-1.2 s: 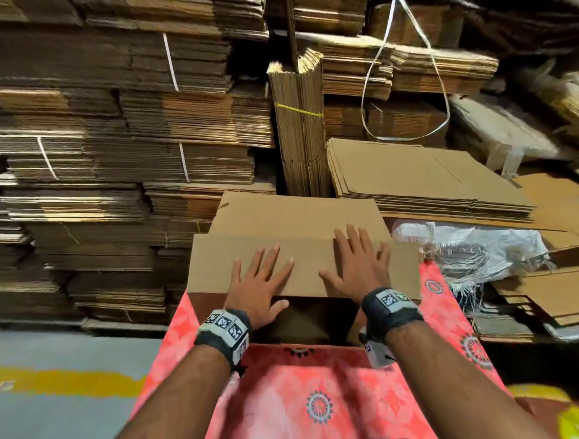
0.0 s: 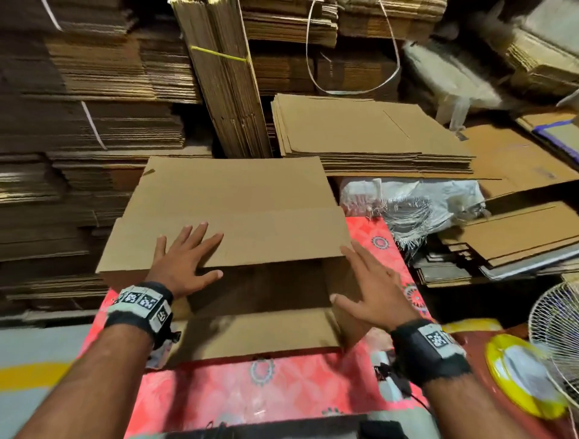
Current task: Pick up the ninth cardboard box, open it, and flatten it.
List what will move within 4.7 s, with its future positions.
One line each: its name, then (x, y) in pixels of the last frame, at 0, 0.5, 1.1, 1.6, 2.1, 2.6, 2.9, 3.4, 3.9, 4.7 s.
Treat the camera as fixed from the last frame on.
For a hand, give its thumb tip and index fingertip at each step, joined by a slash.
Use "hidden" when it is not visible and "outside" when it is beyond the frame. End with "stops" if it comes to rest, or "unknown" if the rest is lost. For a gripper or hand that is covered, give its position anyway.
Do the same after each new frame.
brown cardboard box: (231, 240) (248, 236) (240, 241) (186, 262) (185, 283) (186, 289) (184, 293) (188, 281) (208, 266) (244, 165)
left hand: (222, 272)/(221, 231) (188, 274)/(149, 243) (140, 315)/(102, 264) (25, 366)/(27, 358) (49, 340)/outside (146, 366)/(147, 356) (139, 376)/(149, 357) (144, 360)/(140, 372) (46, 360)/(86, 365) (162, 166)/(130, 178)
right hand: (335, 297)/(343, 247) (266, 246)/(272, 223) (274, 242)/(279, 217) (204, 289)/(205, 260) (200, 314)/(207, 275) (202, 369)/(215, 343) (234, 357)/(268, 350) (256, 337)/(255, 338) (271, 304)/(270, 301) (413, 196)/(407, 192)

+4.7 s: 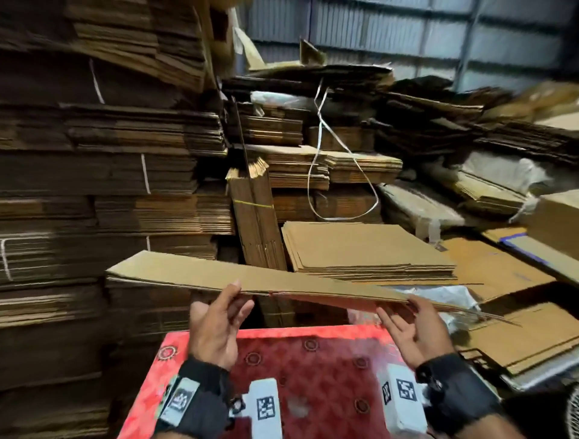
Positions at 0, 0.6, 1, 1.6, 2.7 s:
brown cardboard box: (289, 282) (388, 219) (409, 197) (386, 236) (367, 239)
left hand: (241, 285)/(220, 293) (363, 224)/(348, 219) (394, 203)/(379, 204) (354, 256)/(354, 263) (345, 268)/(342, 260)
right hand: (404, 300)/(400, 297) (508, 265)/(502, 258) (489, 226)/(486, 224) (427, 260)/(429, 259) (401, 265)/(397, 256)

